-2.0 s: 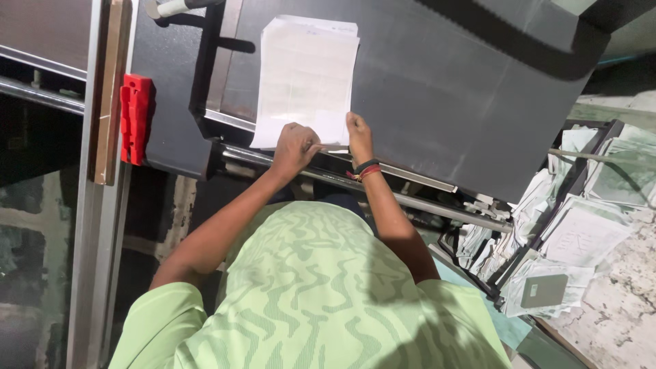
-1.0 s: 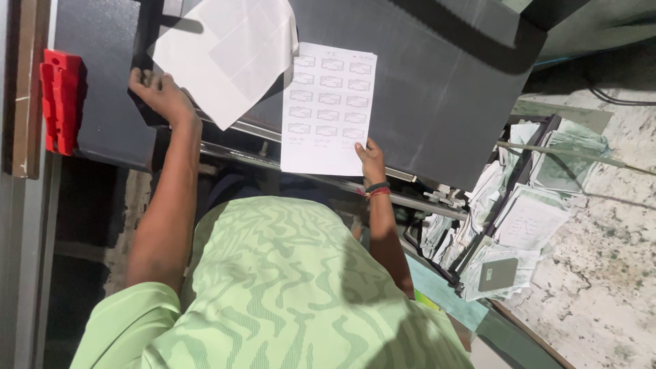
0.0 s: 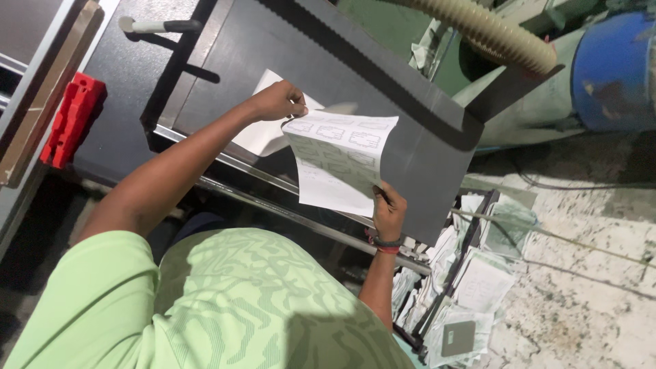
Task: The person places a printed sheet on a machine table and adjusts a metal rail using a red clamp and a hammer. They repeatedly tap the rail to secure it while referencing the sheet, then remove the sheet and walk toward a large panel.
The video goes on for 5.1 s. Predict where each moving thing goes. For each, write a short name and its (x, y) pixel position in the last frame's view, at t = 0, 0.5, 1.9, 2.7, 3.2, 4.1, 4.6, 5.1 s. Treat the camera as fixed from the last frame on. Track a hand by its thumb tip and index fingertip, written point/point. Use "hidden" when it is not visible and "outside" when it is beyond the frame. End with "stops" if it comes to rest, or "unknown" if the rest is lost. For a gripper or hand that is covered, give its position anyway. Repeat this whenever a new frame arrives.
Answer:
stapled white printed sheets: (340, 160) (343, 91) (288, 112) (258, 112) (247, 109) stops
left hand: (305, 111)/(302, 115) (304, 24)/(299, 34) (255, 109)/(234, 94) (204, 63)/(220, 54) (260, 224)/(258, 161) (143, 329)/(77, 279) outside outside
right hand: (379, 193)/(378, 181) (363, 155)/(378, 133) (310, 143)/(318, 122) (222, 118)/(211, 67) (243, 150)/(207, 116) (117, 249)/(68, 271) outside (93, 294)/(92, 285)

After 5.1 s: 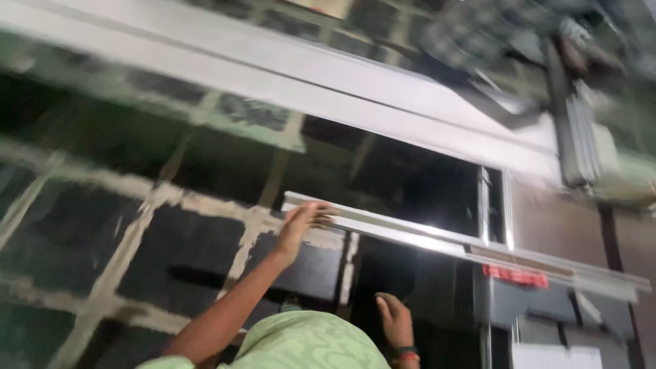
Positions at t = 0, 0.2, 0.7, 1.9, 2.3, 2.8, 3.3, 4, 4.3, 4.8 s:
left hand: (311, 205)/(328, 206) (315, 200)/(324, 203) (351, 225)/(348, 210) (388, 230)/(378, 225) (429, 246)/(428, 221) (498, 268)/(501, 241) (501, 272)/(524, 247) (512, 270)/(522, 247) stops
right hand: (380, 298)/(379, 294) (411, 311)/(409, 307) (463, 318)/(463, 313) (511, 367)/outside outside outside outside outside stops

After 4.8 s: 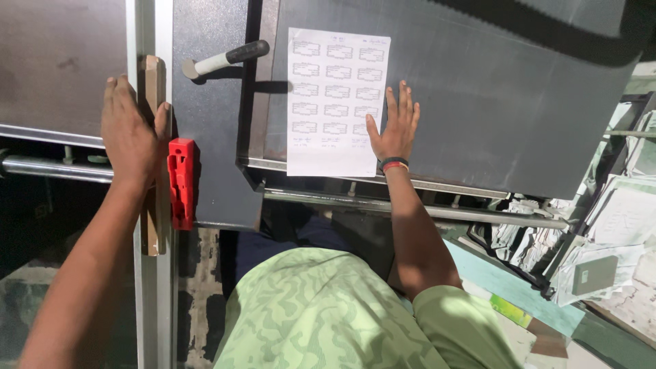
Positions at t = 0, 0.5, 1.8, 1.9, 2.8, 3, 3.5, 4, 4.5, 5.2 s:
left hand: (166, 105)/(120, 79) (166, 103)/(118, 75) (169, 102)/(120, 76) (169, 102)/(121, 76) (167, 103)/(121, 77) (166, 104)/(121, 78) (165, 103)/(122, 76) (169, 101)/(126, 74) (170, 97)/(127, 71) (166, 106)/(141, 89)

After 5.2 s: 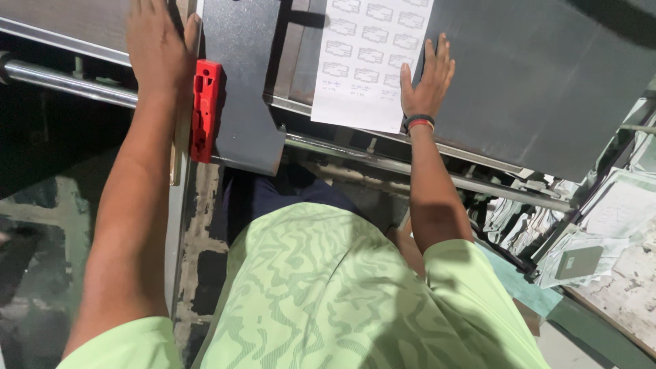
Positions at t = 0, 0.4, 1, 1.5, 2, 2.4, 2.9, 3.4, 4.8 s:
left hand: (190, 26)/(164, 2) (186, 29)/(159, 7) (185, 29)/(158, 8) (187, 30)/outside (188, 30)/outside (186, 30)/outside (181, 34)/outside (165, 14)/outside outside
right hand: (404, 67)/(429, 41) (403, 69)/(428, 42) (403, 70)/(428, 43) (402, 71)/(427, 44) (401, 70)/(426, 44) (401, 70)/(427, 44) (400, 70)/(425, 44) (398, 67)/(423, 40) (410, 53)/(433, 30)

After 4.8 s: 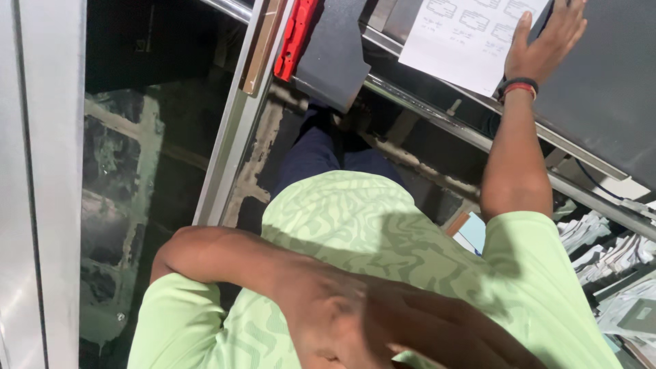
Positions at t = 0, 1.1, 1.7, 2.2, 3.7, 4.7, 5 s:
left hand: outside outside (326, 96)/(346, 98) (281, 212)/(285, 215) outside (215, 112)/(225, 116) (258, 124)/(257, 134)
right hand: (527, 13)/outside (529, 20)/outside (527, 15)/outside (525, 3)/outside outside outside outside

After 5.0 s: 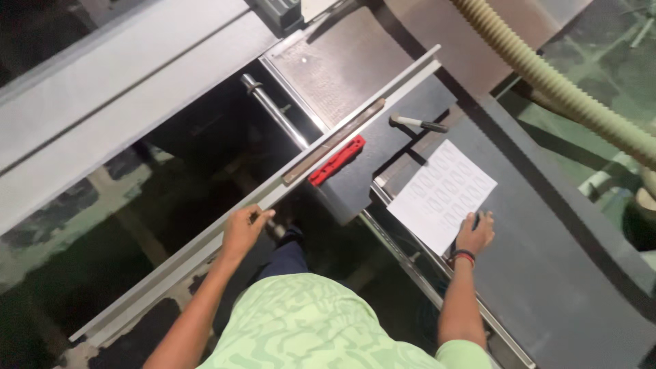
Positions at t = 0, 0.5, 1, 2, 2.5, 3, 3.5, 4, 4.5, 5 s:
left hand: (273, 213)/(265, 221) (356, 244)/(351, 241) (354, 228)/(348, 233) (264, 202)/(265, 201) (231, 209)/(220, 209) (244, 210)/(226, 211) (250, 214)/(238, 208) stops
right hand: (471, 207)/(483, 204) (416, 258)/(425, 247) (405, 227)/(404, 214) (375, 230)/(373, 225) (334, 224)/(330, 212) (372, 190)/(367, 186) (347, 175)/(346, 184) stops

